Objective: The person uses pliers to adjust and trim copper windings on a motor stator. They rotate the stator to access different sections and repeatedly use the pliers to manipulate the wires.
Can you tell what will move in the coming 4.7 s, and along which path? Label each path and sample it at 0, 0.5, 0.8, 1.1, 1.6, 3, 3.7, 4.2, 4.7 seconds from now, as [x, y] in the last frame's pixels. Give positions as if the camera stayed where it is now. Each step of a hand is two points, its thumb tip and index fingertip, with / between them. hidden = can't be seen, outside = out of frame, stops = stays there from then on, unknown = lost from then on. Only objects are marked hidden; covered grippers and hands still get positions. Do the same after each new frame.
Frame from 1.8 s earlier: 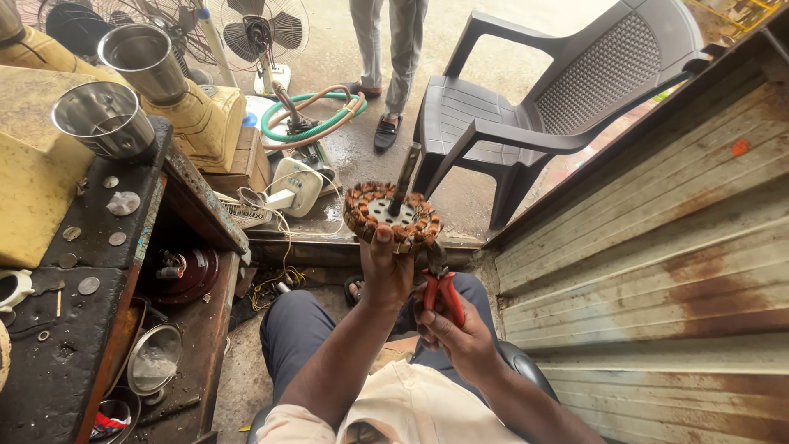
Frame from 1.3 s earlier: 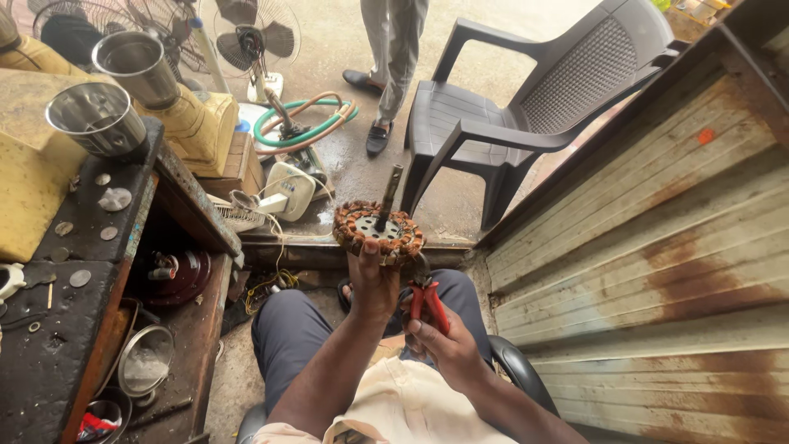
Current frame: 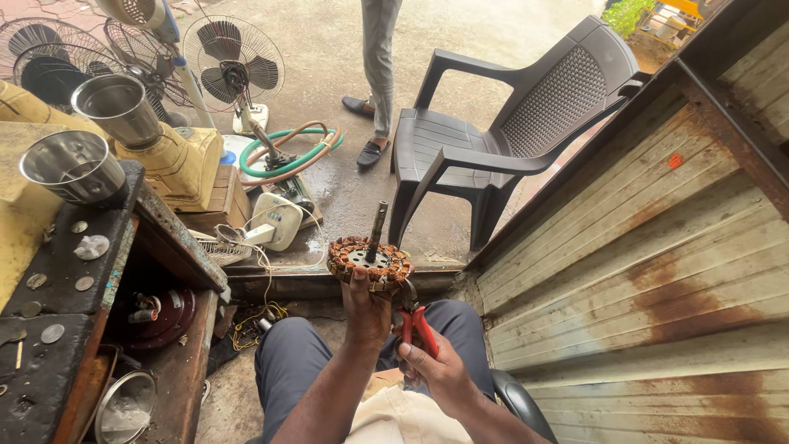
copper-wound motor stator with shaft: [370, 261] [362, 264] [364, 264] [363, 264] [368, 263] [384, 256] [381, 257] [382, 251] [387, 250]
red-handled pliers: [414, 321] [409, 322] [409, 322] [409, 322] [413, 320] [435, 315] [429, 319] [428, 313] [430, 311]
left hand: [356, 271]/[367, 245] [348, 274]/[356, 248] [350, 274]/[361, 249] [350, 273]/[364, 250] [357, 273]/[361, 245] [385, 288]/[382, 250] [385, 280]/[380, 245] [387, 274]/[384, 240] [391, 267]/[379, 239]
right hand: [405, 346]/[395, 333] [399, 346]/[388, 332] [399, 347]/[389, 333] [399, 348]/[389, 333] [406, 344]/[394, 331] [442, 327]/[419, 328] [430, 334]/[413, 331] [428, 332]/[412, 325] [430, 330]/[411, 325]

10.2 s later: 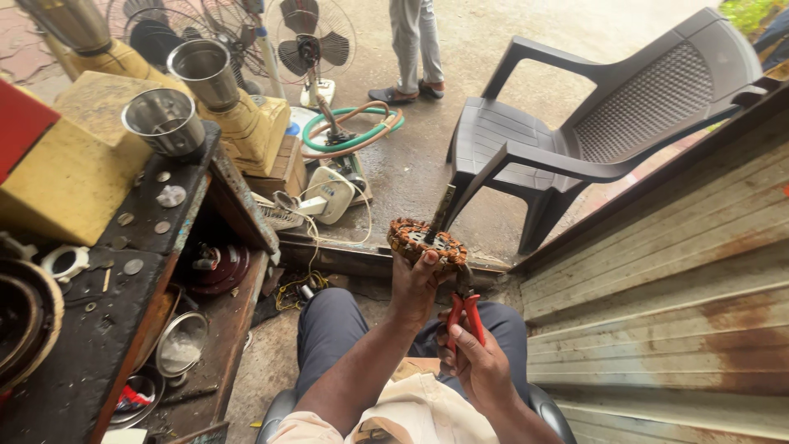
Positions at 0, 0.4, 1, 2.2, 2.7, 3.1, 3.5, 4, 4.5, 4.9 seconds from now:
copper-wound motor stator with shaft: [428, 244] [423, 244] [423, 244] [421, 244] [413, 241] stops
red-handled pliers: [465, 310] [463, 309] [463, 308] [465, 306] [463, 299] [461, 297] stops
left hand: [432, 252]/[429, 231] [427, 254]/[428, 231] [426, 253]/[423, 229] [425, 249]/[413, 226] [417, 247]/[405, 222] stops

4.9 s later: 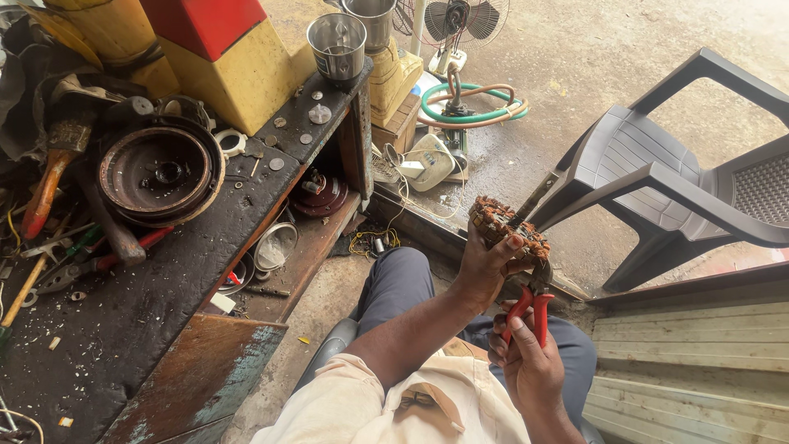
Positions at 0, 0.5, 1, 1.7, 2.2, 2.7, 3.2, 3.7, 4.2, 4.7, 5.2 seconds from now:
copper-wound motor stator with shaft: [510, 232] [511, 228] [492, 220] [486, 218] [469, 208] [407, 204] [355, 221] stops
red-handled pliers: [533, 305] [535, 303] [520, 295] [514, 297] [499, 284] [454, 277] [407, 289] [405, 282] stops
left hand: [518, 239]/[502, 213] [517, 237]/[500, 211] [498, 234]/[486, 208] [485, 229]/[485, 200] [469, 226]/[468, 195] [395, 232]/[398, 192] [351, 251]/[354, 201] [351, 240]/[355, 200] stops
right hand: [519, 321]/[508, 309] [522, 322]/[509, 306] [508, 319]/[497, 302] [493, 315]/[488, 297] [481, 303]/[480, 285] [447, 311]/[432, 295] [406, 321]/[387, 307] [401, 312]/[384, 300] [399, 307]/[384, 297] stops

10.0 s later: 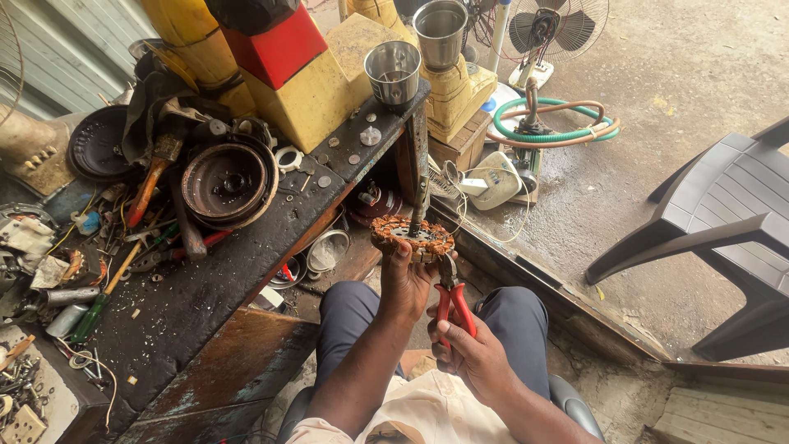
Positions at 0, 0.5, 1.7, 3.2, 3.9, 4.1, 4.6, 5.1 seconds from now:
copper-wound motor stator with shaft: [412, 237] [412, 238] [413, 237] [414, 238] [416, 232] [417, 226] [429, 233] [436, 243]
red-handled pliers: [451, 296] [450, 297] [451, 297] [453, 297] [456, 294] [459, 300] [466, 305] [471, 316]
left hand: [403, 245]/[414, 225] [402, 246]/[412, 224] [403, 244]/[415, 226] [406, 245]/[414, 226] [403, 245]/[421, 223] [402, 246]/[417, 213] [417, 259]/[429, 214] [425, 259]/[439, 222]
right hand: [443, 324]/[431, 312] [444, 325]/[431, 314] [444, 325]/[431, 314] [446, 324]/[433, 313] [448, 325]/[436, 310] [447, 332]/[437, 311] [448, 332]/[449, 304] [454, 343]/[452, 316]

